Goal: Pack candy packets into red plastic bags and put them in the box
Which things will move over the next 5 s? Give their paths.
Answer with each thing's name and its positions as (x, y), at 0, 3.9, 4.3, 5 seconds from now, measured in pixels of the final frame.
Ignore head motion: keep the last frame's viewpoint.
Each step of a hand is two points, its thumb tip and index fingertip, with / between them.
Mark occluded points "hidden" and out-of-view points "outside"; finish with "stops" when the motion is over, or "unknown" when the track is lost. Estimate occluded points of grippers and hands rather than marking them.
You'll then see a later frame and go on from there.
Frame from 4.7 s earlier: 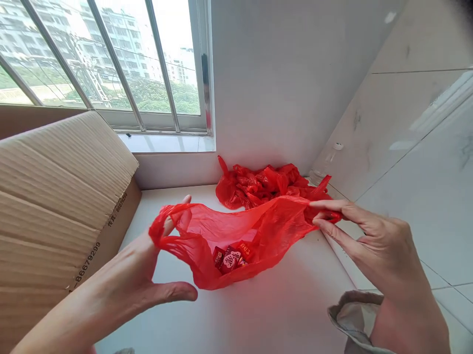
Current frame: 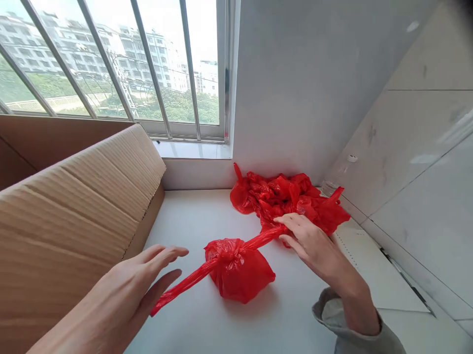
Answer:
red plastic bag of candy: hidden (266, 229) (263, 239) (249, 239)
left hand: (180, 264)/(192, 258) (251, 235)/(250, 229) (256, 231)/(247, 212) (252, 235)/(250, 221)
right hand: (284, 237)/(274, 230) (274, 223)/(266, 224) (277, 226)/(266, 234) (264, 230)/(255, 217)

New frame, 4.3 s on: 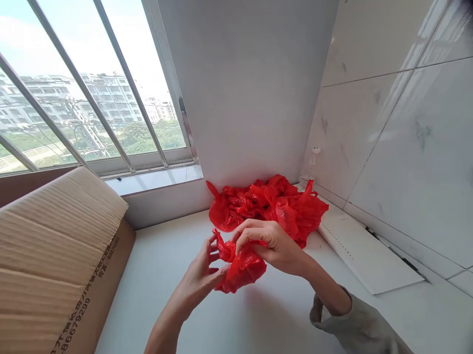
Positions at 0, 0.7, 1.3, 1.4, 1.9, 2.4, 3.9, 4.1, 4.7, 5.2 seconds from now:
red plastic bag of candy: (241, 265) (228, 269) (228, 280) (229, 283) (227, 276) (228, 283) (231, 285) (246, 284) (235, 300) (234, 296)
left hand: (232, 257)/(225, 236) (229, 264)/(227, 246) (226, 267)/(220, 269) (221, 271)/(222, 273) (193, 264)/(190, 271) (210, 256)/(204, 264) (196, 274)/(209, 272) (222, 292)/(235, 297) (230, 279)/(221, 249) (169, 290)/(181, 258)
right hand: (251, 246)/(237, 261) (244, 253)/(232, 240) (238, 251)/(218, 240) (236, 252)/(218, 243) (252, 235)/(249, 239) (246, 244)/(245, 239) (251, 296)/(242, 322) (247, 314)/(240, 339) (255, 308)/(236, 277) (259, 290)/(256, 257)

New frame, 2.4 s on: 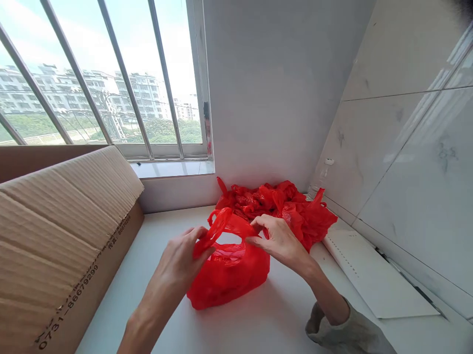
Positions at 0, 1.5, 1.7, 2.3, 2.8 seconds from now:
red plastic bag of candy: (228, 270) (231, 272) (245, 275) (234, 287) (233, 285)
left hand: (214, 242)/(207, 249) (201, 253)/(212, 256) (222, 277)/(233, 285) (232, 264)/(226, 235) (173, 265)/(187, 239)
right hand: (250, 237)/(249, 233) (248, 288)/(237, 311) (243, 305)/(233, 328) (251, 302)/(236, 267) (257, 285)/(258, 252)

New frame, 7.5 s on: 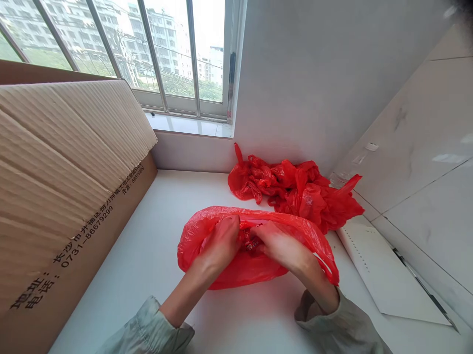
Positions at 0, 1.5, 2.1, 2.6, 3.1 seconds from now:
small red candy packet: hidden hidden (245, 209) (253, 215) (263, 224)

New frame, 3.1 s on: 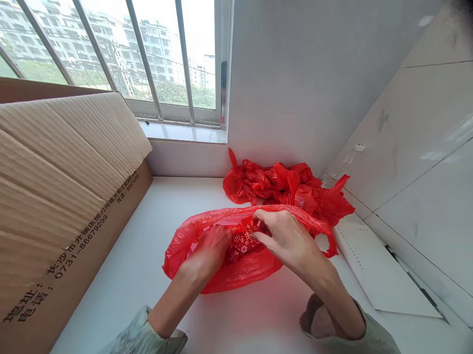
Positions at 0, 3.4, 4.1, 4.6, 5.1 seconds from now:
red plastic bag of candy: (240, 256) (207, 228) (216, 243) (222, 235) (233, 233)
right hand: (257, 233)/(267, 236) (286, 171)/(295, 134) (217, 208)/(203, 209) (231, 211)/(237, 217) (244, 188)/(238, 173)

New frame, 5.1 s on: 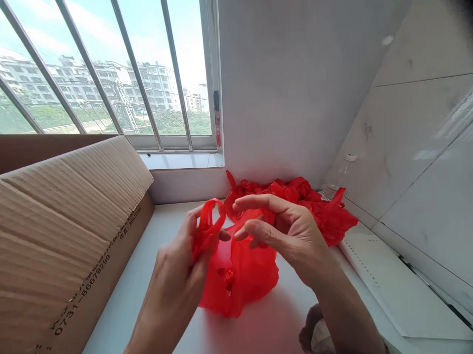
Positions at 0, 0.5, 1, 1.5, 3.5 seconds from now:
red plastic bag of candy: (238, 270) (215, 284) (243, 285) (241, 310) (231, 294)
left hand: (221, 229)/(220, 214) (154, 210)/(155, 217) (251, 289)/(207, 215) (251, 256)/(231, 287) unknown
right hand: (245, 223)/(238, 208) (303, 211)/(294, 188) (301, 209)/(293, 191) (223, 284)/(207, 248) (258, 204)/(250, 206)

